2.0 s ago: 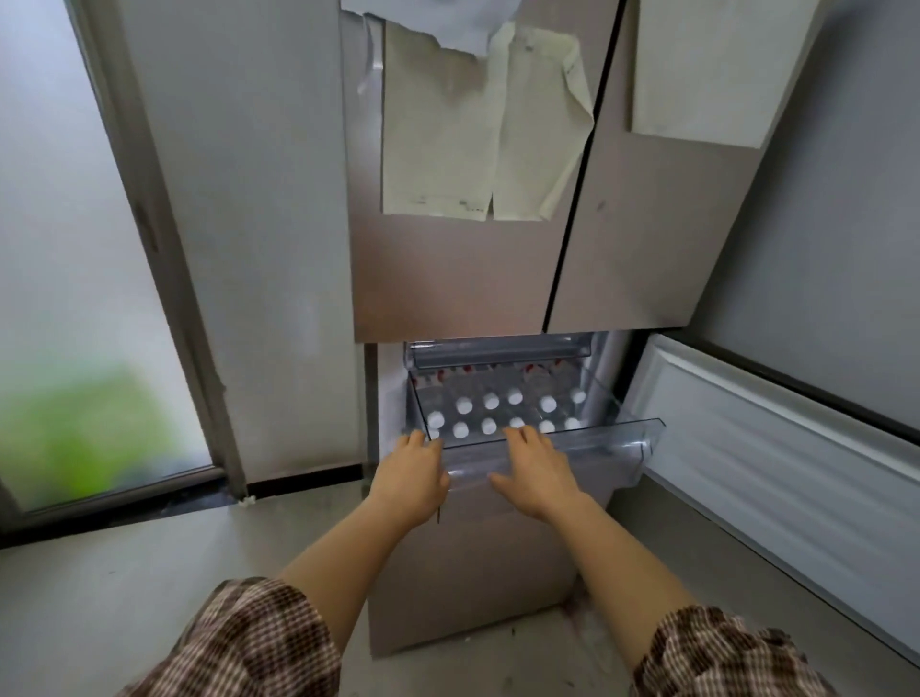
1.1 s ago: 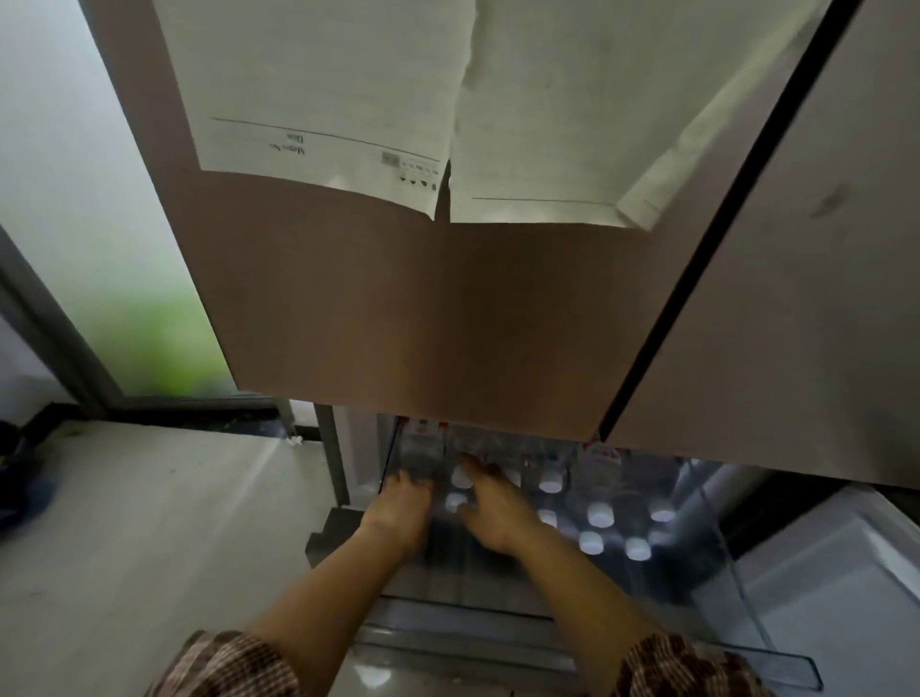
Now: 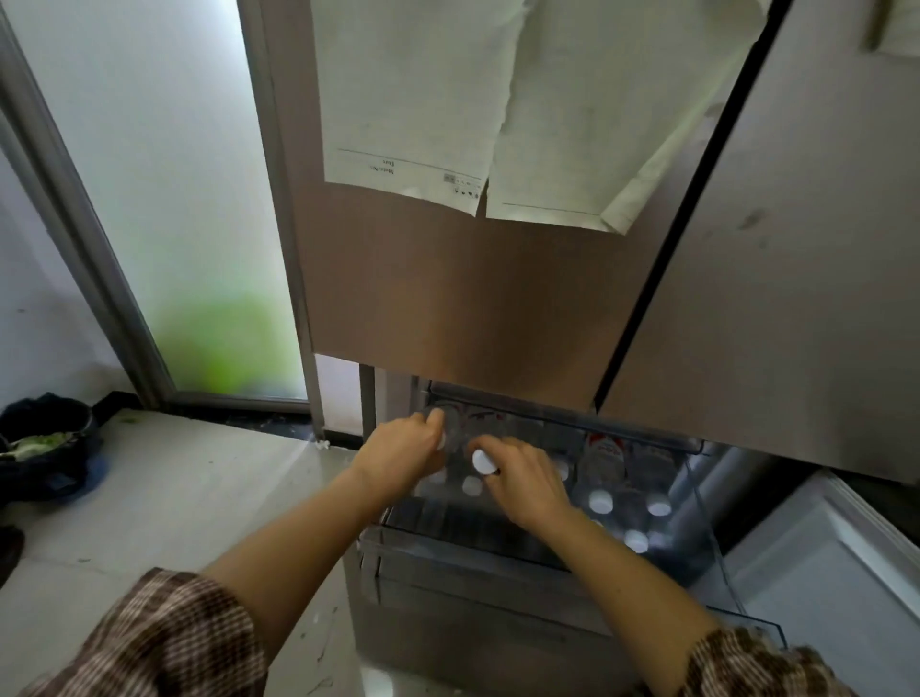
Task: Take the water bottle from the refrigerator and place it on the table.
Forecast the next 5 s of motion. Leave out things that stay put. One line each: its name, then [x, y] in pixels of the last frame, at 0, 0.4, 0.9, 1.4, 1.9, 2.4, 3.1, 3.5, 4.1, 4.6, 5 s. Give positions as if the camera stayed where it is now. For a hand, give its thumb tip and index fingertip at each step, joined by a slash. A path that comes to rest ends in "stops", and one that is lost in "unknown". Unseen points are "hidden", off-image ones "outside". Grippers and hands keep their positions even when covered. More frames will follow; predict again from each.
clear water bottle with white cap: [443, 435] [424, 457] [135, 532] hidden hidden hidden hidden hidden hidden hidden hidden
clear water bottle with white cap: [486, 443] [474, 456] [273, 493] outside hidden hidden hidden hidden hidden hidden hidden
left hand: [449, 446]/[442, 407] [426, 412]/[405, 410] [148, 417]/[109, 414] outside unknown
right hand: [483, 470]/[469, 445] [471, 432]/[459, 419] [199, 441]/[227, 407] outside unknown

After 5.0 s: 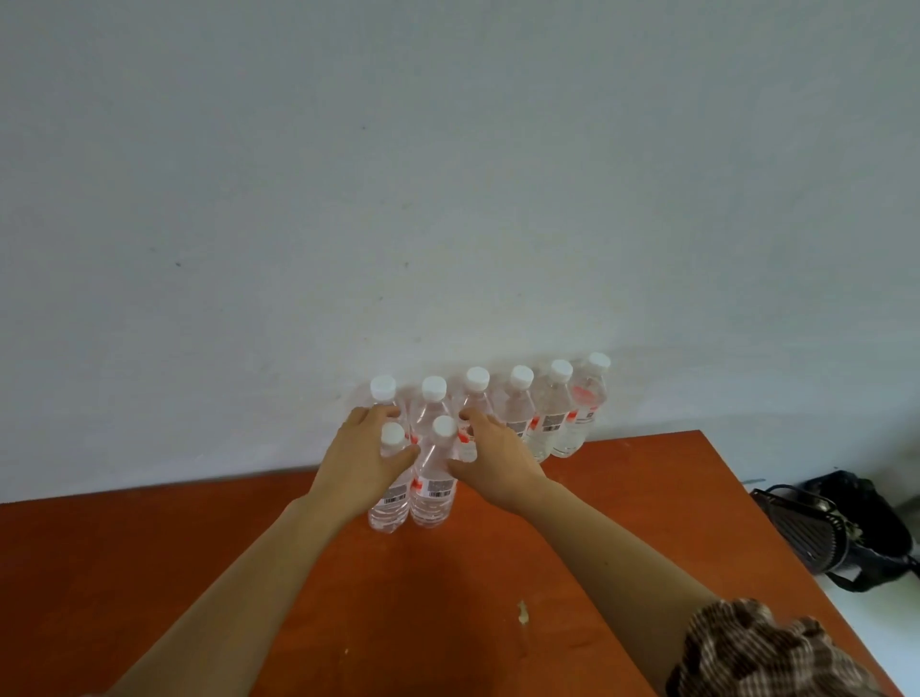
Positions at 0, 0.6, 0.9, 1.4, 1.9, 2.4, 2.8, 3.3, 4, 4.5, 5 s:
left hand: [417, 443]/[399, 407] [692, 541]/[671, 495] outside unknown
right hand: [448, 458]/[460, 411] [751, 587]/[775, 526] outside unknown

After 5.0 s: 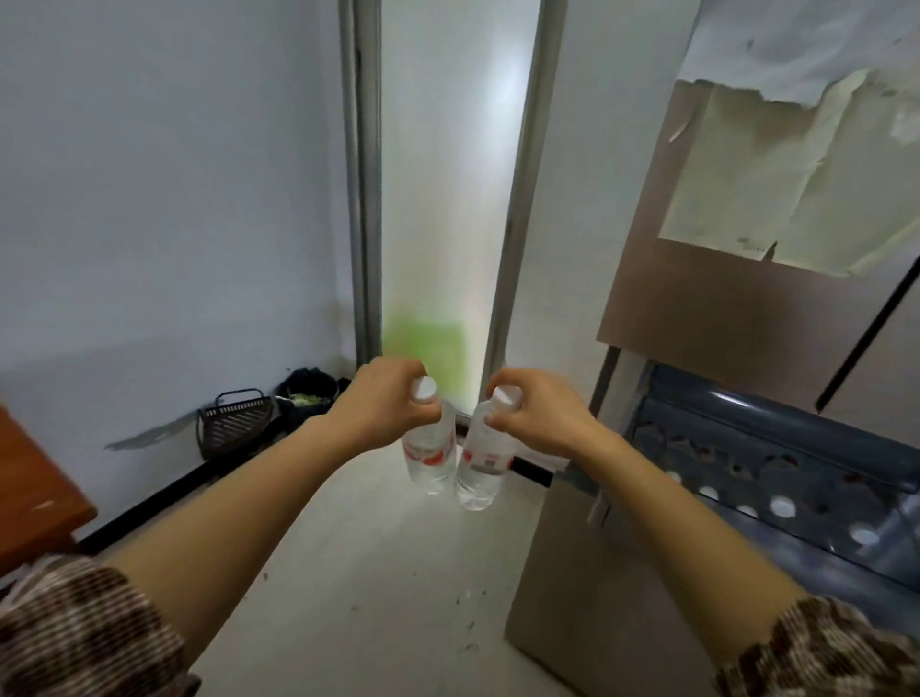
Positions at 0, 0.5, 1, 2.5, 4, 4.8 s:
clear water bottle with white cap: [430, 443] [20, 573] outside outside outside hidden
clear water bottle with white cap: [487, 454] [117, 538] outside outside outside hidden
left hand: [438, 402]/[417, 399] [34, 503]/outside outside outside outside [202, 454]/[221, 428]
right hand: [481, 414]/[480, 392] [103, 493]/[105, 462] outside outside outside [231, 483]/[283, 444]

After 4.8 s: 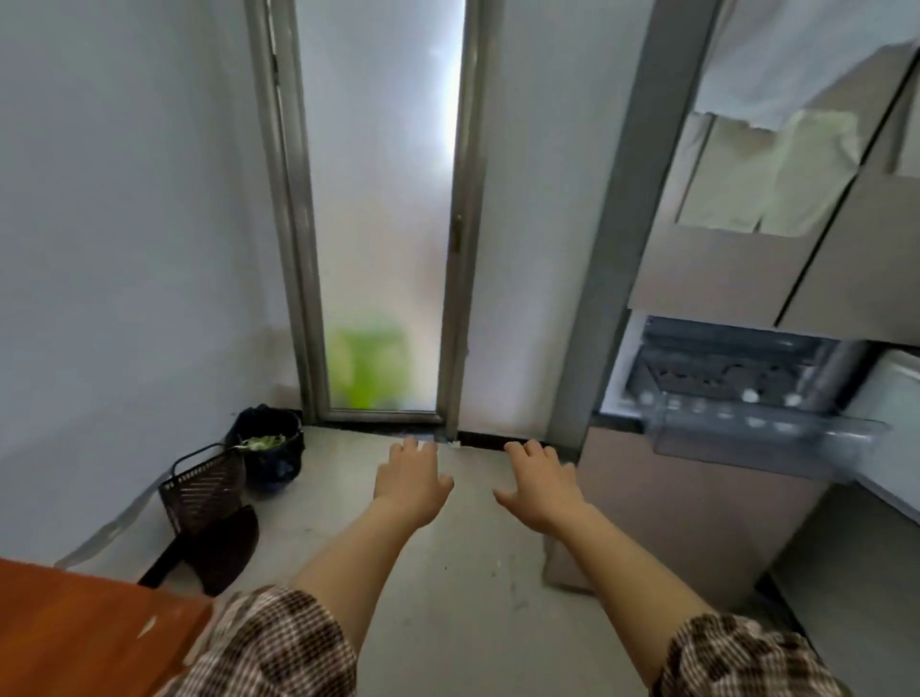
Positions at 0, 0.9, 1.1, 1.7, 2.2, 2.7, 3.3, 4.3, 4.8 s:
clear water bottle with white cap: hidden [747, 382] [747, 382] [747, 382] [746, 385] [755, 370] [758, 352] [540, 517] [251, 572]
clear water bottle with white cap: hidden [791, 385] [791, 385] [791, 385] [791, 388] [797, 372] [801, 357] [568, 477] [292, 519]
left hand: [447, 469]/[432, 446] [764, 393]/[751, 377] [778, 388]/[767, 378] [776, 399]/[764, 387] [764, 398]/[758, 396] [763, 375]/[747, 366] [767, 342]/[754, 330] [524, 477]/[502, 473] [224, 534]/[196, 536]
right hand: [493, 482]/[508, 440] [799, 413]/[816, 393] [817, 399]/[830, 384] [798, 400]/[795, 389] [789, 398]/[781, 394] [801, 390]/[782, 377] [799, 351]/[787, 339] [543, 459]/[525, 443] [260, 507]/[231, 500]

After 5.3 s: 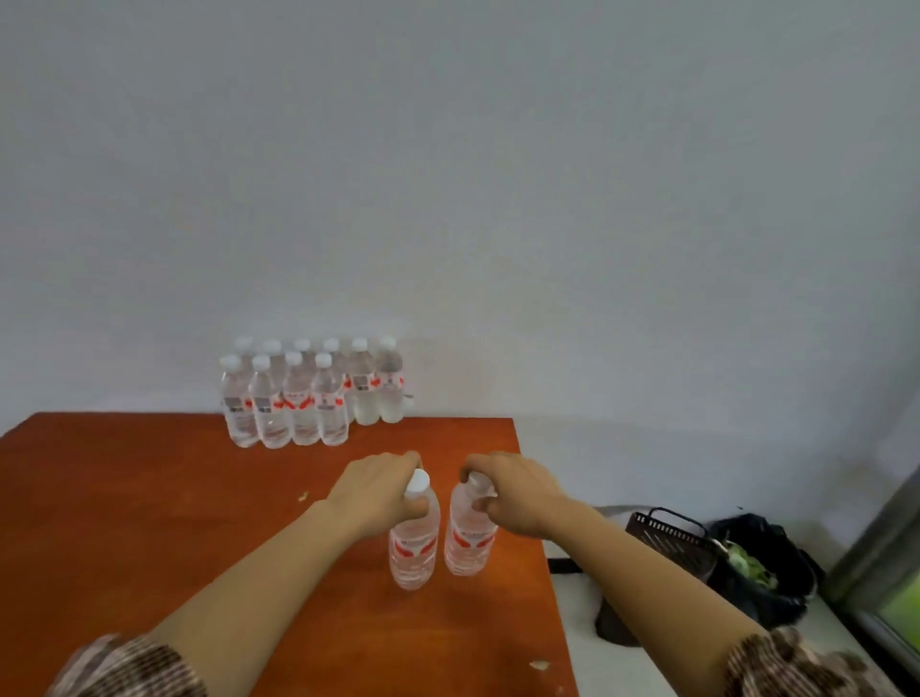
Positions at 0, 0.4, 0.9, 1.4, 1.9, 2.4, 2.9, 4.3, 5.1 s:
clear water bottle with white cap: [414, 536] [367, 434] [354, 395] stops
clear water bottle with white cap: [470, 529] [403, 441] [383, 397] stops
left hand: [426, 496]/[417, 473] [374, 404]/[374, 391] [362, 365]/[361, 358] [359, 356]/[361, 357] [358, 357]/[364, 354] [359, 359]/[364, 353] [427, 378]/[436, 365] unknown
right hand: [474, 494]/[460, 472] [404, 413]/[399, 401] [390, 372]/[380, 361] [385, 363]/[382, 352] [383, 359]/[384, 349] [384, 364]/[392, 347] [449, 390]/[462, 368] unknown

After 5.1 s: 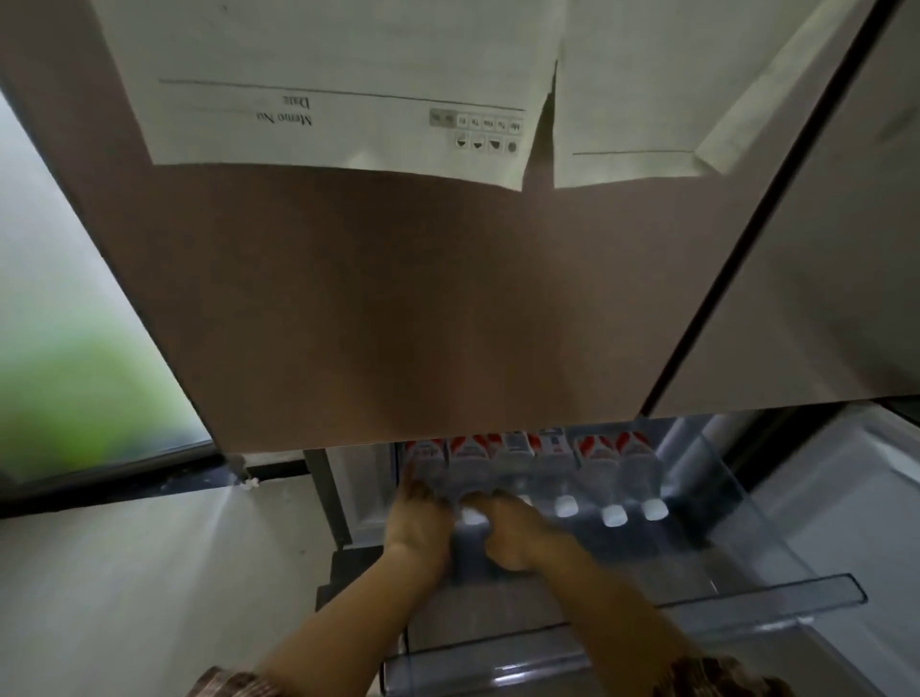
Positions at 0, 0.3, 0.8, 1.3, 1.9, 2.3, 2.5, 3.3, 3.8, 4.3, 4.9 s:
clear water bottle with white cap: [425, 469] [424, 468] [431, 484] [453, 551] outside hidden hidden hidden hidden hidden hidden
clear water bottle with white cap: [471, 474] [472, 474] [485, 501] [518, 558] outside hidden hidden hidden hidden hidden hidden
left hand: [437, 509]/[444, 468] [430, 515]/[435, 474] [439, 534]/[450, 504] [473, 538]/[472, 468] outside/[302, 665] unknown
right hand: [489, 530]/[459, 487] [484, 530]/[459, 498] [500, 557]/[477, 532] [522, 543]/[501, 516] outside/[442, 670] unknown

